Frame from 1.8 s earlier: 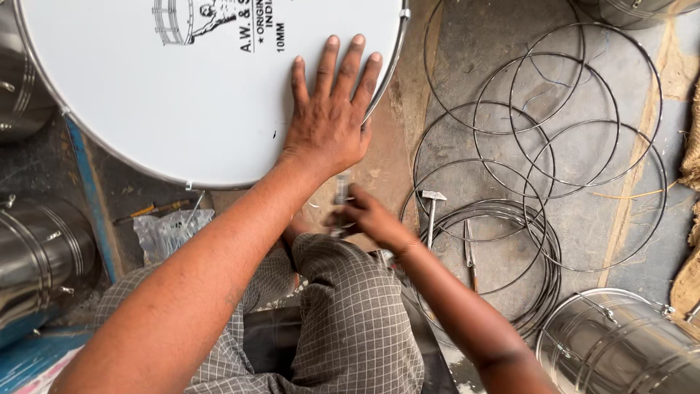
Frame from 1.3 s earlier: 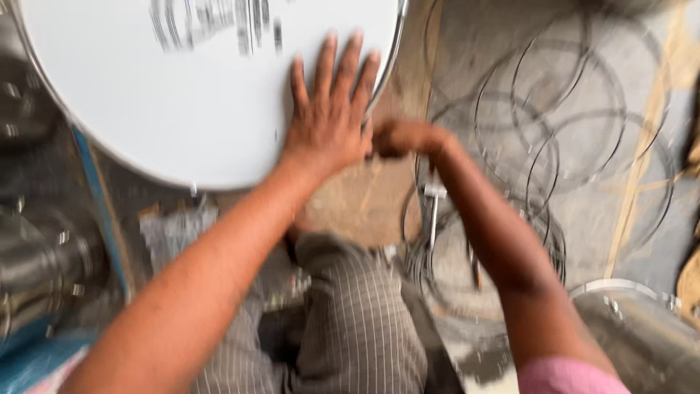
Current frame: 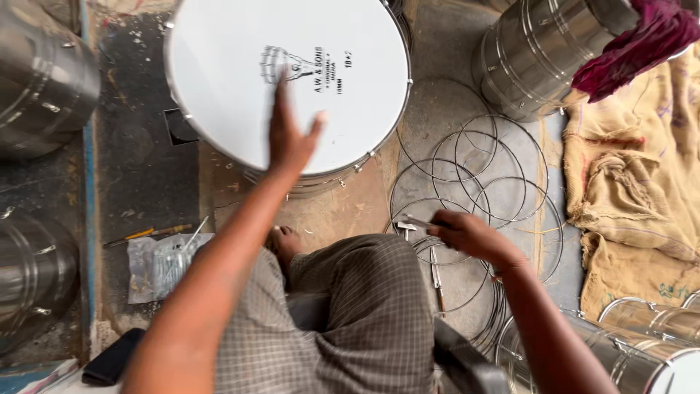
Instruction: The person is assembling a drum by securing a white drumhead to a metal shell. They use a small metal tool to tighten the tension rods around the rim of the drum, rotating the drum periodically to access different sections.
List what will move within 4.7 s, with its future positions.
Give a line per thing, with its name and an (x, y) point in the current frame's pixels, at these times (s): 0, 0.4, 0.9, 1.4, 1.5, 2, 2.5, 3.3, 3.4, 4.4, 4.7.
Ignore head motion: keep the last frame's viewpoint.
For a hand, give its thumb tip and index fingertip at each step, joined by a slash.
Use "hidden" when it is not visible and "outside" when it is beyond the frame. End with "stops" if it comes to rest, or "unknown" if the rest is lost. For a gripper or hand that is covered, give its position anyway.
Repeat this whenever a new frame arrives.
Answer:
steel drum with white drumhead: (288, 72) (288, 72) (323, 82) (273, 72) (272, 59) stops
small metal wrench: (424, 224) (391, 174) (398, 182) (400, 179) (373, 217) (367, 200) (362, 186) (352, 176) (356, 184) (320, 204) (326, 196)
left hand: (325, 116)/(288, 73) (283, 168)/(250, 112) (225, 100)/(214, 104) (247, 167)/(230, 169) (293, 152)/(280, 149) (382, 163)/(385, 106) (378, 160)/(381, 104) (373, 157)/(378, 107) (372, 155)/(377, 107) (364, 153)/(374, 104) (366, 152)/(375, 103)
right hand: (429, 227)/(433, 232) (391, 175)/(392, 177) (389, 175)/(394, 180) (396, 171)/(396, 175) (370, 206)/(370, 206) (312, 192)/(306, 188) (360, 190)/(353, 188) (355, 180)/(352, 182) (354, 186)/(350, 188) (317, 199)/(312, 197) (328, 197)/(318, 191)

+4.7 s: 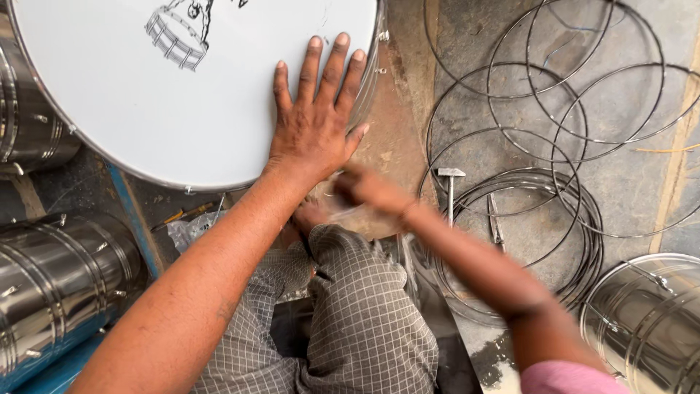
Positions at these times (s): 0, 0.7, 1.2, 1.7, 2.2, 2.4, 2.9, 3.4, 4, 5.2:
small metal wrench: (340, 181) (359, 170) (372, 161) (345, 173) (343, 193) (350, 184) (368, 161) (368, 172) (368, 183) (383, 135)
right hand: (341, 183)/(332, 174) (314, 181)/(312, 175) (368, 166)/(367, 167) (345, 166)/(341, 162) (343, 191)/(346, 192) (311, 173)/(307, 172) (367, 169)/(363, 177) (315, 175)/(310, 173) (374, 196)/(365, 188) (385, 149)/(378, 149)

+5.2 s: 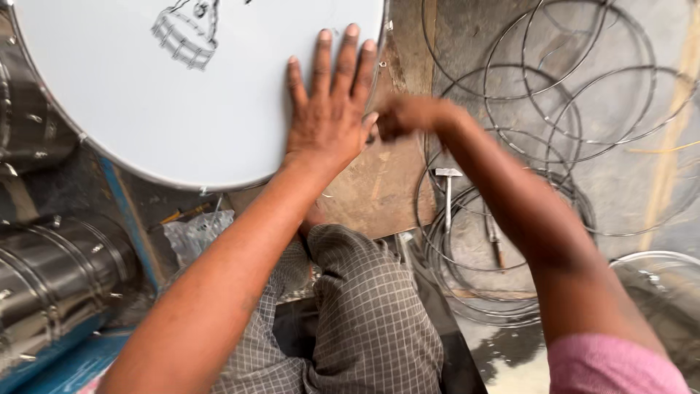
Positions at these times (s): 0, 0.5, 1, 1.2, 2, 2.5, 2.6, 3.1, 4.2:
steel drum with white drumhead: (198, 41) (198, 41) (217, 33) (183, 40) stops
small metal wrench: (377, 129) (417, 150) (404, 148) (427, 138) (343, 185) (467, 21) (450, 59) hidden (374, 166)
left hand: (378, 113)/(366, 42) (396, 95)/(372, 43) (186, 97)/(166, 92) (209, 104)/(151, 89) (390, 121)/(371, 43) (383, 127)/(365, 48) (383, 126)/(365, 48) (376, 112)/(362, 36) (378, 115)/(363, 41)
right hand: (379, 142)/(372, 143) (425, 156)/(432, 159) (399, 146)/(403, 140) (419, 137)/(426, 131) (332, 173)/(327, 171) (447, 57)/(448, 58) (436, 98)/(431, 97) (323, 165)/(319, 160) (370, 164)/(364, 158)

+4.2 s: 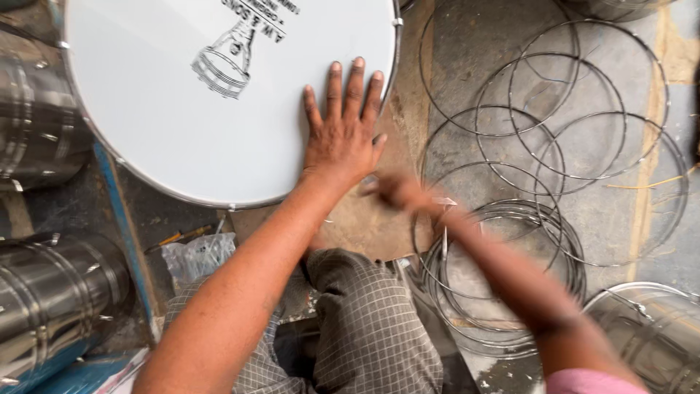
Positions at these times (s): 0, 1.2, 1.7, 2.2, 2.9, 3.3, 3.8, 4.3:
steel drum with white drumhead: (231, 60) (231, 60) (273, 57) (240, 47) stops
small metal wrench: (374, 186) (400, 188) (428, 141) (401, 202) (391, 159) (386, 137) (329, 207) (379, 156)
left hand: (384, 138)/(375, 76) (272, 170)/(237, 121) (216, 136)/(215, 144) (251, 197)/(174, 143) (392, 151)/(379, 80) (389, 145)/(381, 75) (379, 131)/(376, 69) (378, 134)/(373, 72)
right hand: (371, 184)/(366, 178) (391, 192)/(398, 191) (418, 131)/(426, 133) (394, 211)/(406, 208) (323, 191)/(317, 187) (389, 161)/(379, 156) (325, 194)/(320, 191) (382, 161)/(385, 167)

